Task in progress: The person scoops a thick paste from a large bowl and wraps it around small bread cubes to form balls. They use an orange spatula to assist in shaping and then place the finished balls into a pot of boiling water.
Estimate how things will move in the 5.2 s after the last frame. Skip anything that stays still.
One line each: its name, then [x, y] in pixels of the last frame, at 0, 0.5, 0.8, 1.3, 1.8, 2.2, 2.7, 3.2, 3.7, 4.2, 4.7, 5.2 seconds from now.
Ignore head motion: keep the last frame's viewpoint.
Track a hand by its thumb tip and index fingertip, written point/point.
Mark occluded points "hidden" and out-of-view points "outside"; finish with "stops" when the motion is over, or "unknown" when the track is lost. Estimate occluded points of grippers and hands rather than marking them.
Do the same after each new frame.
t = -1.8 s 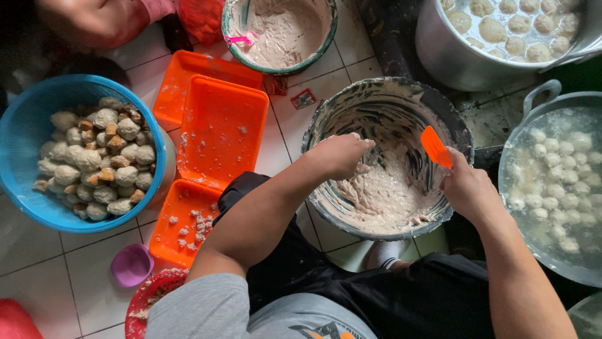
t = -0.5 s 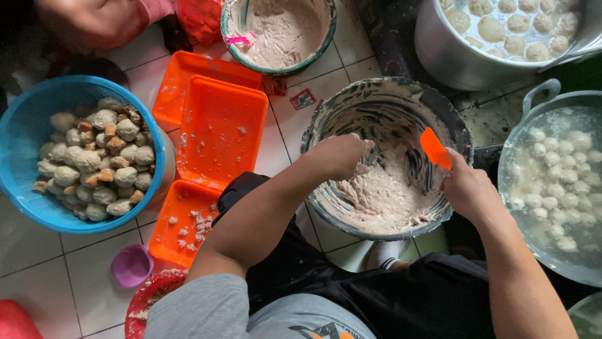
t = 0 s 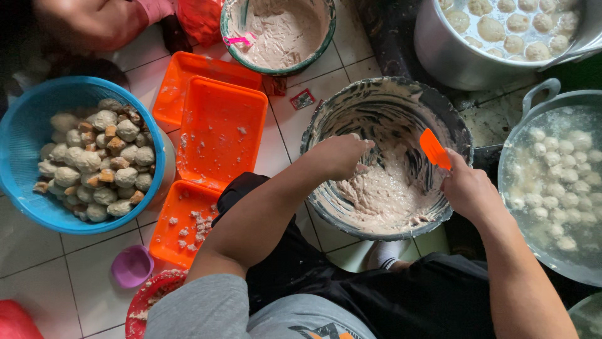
left hand: [364, 171]/[371, 142] [370, 154]/[372, 116] [337, 106]/[323, 69] [280, 49]/[265, 51] [371, 160]/[384, 140] [332, 82]/[325, 59] [251, 52]/[230, 19] [248, 54]/[231, 18] [248, 43]/[210, 9] [249, 45]/[213, 14] [248, 46]/[214, 13] [255, 43]/[222, 9]
right hand: [448, 180]/[449, 149] [444, 180]/[446, 150] [438, 179]/[440, 151] [437, 182]/[437, 155] [441, 180]/[441, 157] [444, 181]/[444, 156] [445, 181]/[445, 155] [446, 180]/[446, 154] [451, 179]/[450, 154] [449, 180]/[447, 155] stops

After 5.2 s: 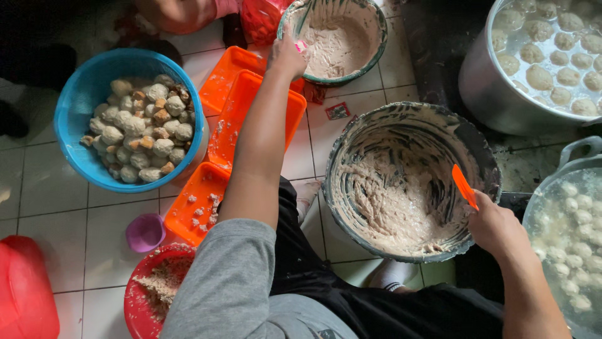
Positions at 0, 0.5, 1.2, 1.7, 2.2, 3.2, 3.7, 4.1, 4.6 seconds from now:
orange spatula: [465, 188] [466, 188] [468, 185] [470, 185] [473, 186] [482, 178] [544, 204] [438, 183] [394, 196]
golden bread cube: hidden hidden hidden hidden hidden [384, 168] [384, 168] [389, 149] [393, 143]
left hand: [307, 54]/[282, 19] [319, 52]/[295, 18] [336, 62]/[312, 26] [341, 63]/[316, 34] [321, 45]/[324, 43] [373, 118]/[374, 116] [366, 178]/[367, 177] [368, 164]/[364, 153] [360, 156]/[361, 153]
right hand: [475, 216]/[477, 191] [476, 214]/[476, 189] [475, 209]/[477, 186] [476, 210]/[480, 188] [479, 210]/[481, 188] [485, 204]/[489, 182] [532, 222]/[548, 222] [450, 200]/[454, 196] [409, 201]/[408, 203]

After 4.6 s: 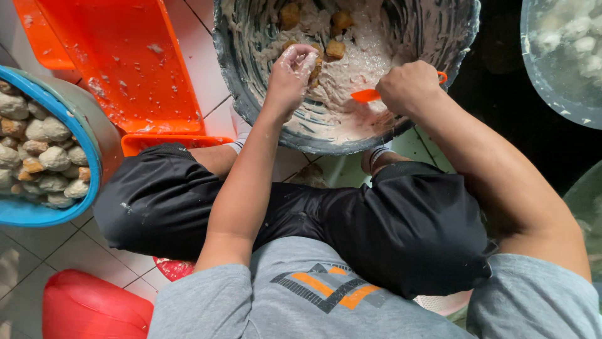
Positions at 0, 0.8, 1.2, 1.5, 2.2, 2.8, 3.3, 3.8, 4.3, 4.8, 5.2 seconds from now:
orange spatula: [374, 94] [375, 106] [420, 28] [461, 27] [470, 31] [458, 39] [463, 46] [451, 16] [456, 18] [456, 22] [476, 22]
golden bread cube: [309, 60] [336, 44] [375, 45] [422, 57] [424, 76] [428, 80] [449, 87] [535, 35] [554, 21] [564, 19] [565, 14]
left hand: [315, 59]/[316, 54] [324, 56]/[319, 49] [348, 58]/[344, 45] [412, 76]/[408, 51] [430, 86]/[427, 74] [431, 78]/[418, 70] [427, 83]/[416, 73] [404, 60]/[396, 57] [405, 63]/[401, 57] [405, 63]/[401, 61] [385, 57]/[389, 61]
right hand: [394, 95]/[394, 96] [402, 105]/[385, 98] [409, 61]/[412, 38] [429, 64]/[444, 36] [444, 66]/[456, 43] [437, 70]/[452, 47] [437, 74]/[448, 54] [421, 58]/[441, 23] [417, 64]/[443, 19] [427, 65]/[450, 24] [425, 73]/[461, 26]

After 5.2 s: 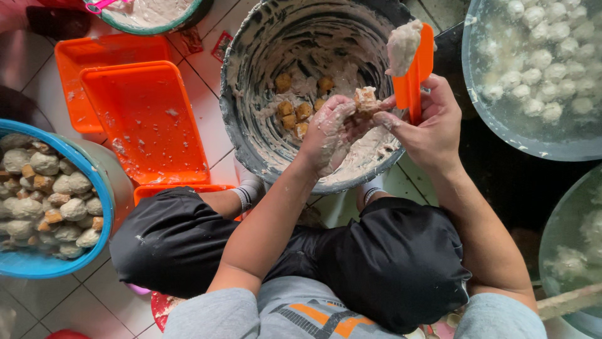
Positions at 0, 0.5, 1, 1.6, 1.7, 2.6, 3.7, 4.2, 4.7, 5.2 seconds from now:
orange spatula: [412, 75] [399, 81] [393, 89] [396, 99] [384, 116] [414, 99] [388, 116] [393, 106] [382, 118] [384, 124]
golden bread cube: [366, 101] [368, 103] [366, 106] [365, 113] [365, 112] [366, 106] [342, 117] [345, 128] [346, 138] [341, 111]
left hand: [348, 104]/[352, 107] [362, 112]/[359, 111] [366, 118]/[365, 114] [369, 125]/[362, 117] [368, 131]/[363, 117] [361, 117]/[355, 115] [330, 112]/[335, 104] [339, 116]/[349, 107] [340, 122]/[348, 104] [333, 121]/[341, 101]
right hand: [379, 116]/[401, 79] [380, 110]/[396, 79] [374, 112]/[392, 83] [375, 117]/[403, 76] [375, 123]/[397, 80] [395, 130]/[408, 97] [410, 129]/[395, 114] [415, 118]/[403, 104] [418, 128]/[392, 113] [407, 129]/[389, 114]

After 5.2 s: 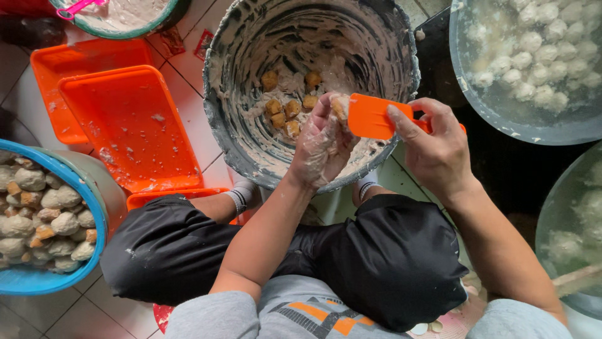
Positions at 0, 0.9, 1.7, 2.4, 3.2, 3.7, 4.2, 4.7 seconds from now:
orange spatula: [384, 119] [408, 106] hidden [327, 130] [346, 119] [363, 91] [375, 111] [378, 98]
golden bread cube: [340, 107] [369, 115] hidden hidden hidden [550, 40] stops
golden bread cube: [312, 79] [312, 79] [312, 79] [271, 65] [264, 88] [324, 101] [330, 102] [338, 110]
left hand: [331, 117]/[338, 96] [357, 125]/[351, 99] [313, 89]/[311, 67] [288, 77]/[282, 64] [290, 81]/[274, 80] [332, 89]/[324, 85] [315, 92]/[333, 83] [321, 102]/[335, 95]
right hand: [407, 124]/[389, 109] [372, 138]/[396, 81] unknown

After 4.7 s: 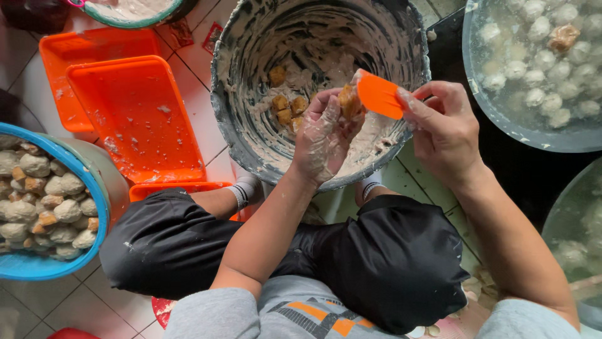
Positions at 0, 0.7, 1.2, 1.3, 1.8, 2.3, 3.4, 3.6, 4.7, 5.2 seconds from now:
orange spatula: [386, 98] [403, 89] [342, 136] [340, 145] [376, 105] [378, 111] [394, 119] [420, 92] hidden [355, 126]
golden bread cube: [349, 101] [333, 100] [294, 90] [296, 91] [323, 92] [337, 94] [346, 102] [347, 106] hidden hidden
left hand: [328, 101]/[342, 95] [319, 99]/[319, 94] [299, 99]/[286, 97] [296, 96]/[289, 96] [319, 93]/[317, 94] [321, 99]/[328, 94] [330, 109]/[336, 102] [330, 105]/[335, 101] [314, 102]/[315, 87] [319, 105]/[314, 91]
right hand: [413, 112]/[400, 96] [426, 106]/[420, 94] [354, 133]/[358, 135] [354, 141]/[354, 140] [401, 123]/[386, 104] [406, 121]/[381, 109] [423, 125]/[405, 115] [434, 115]/[431, 91] unknown

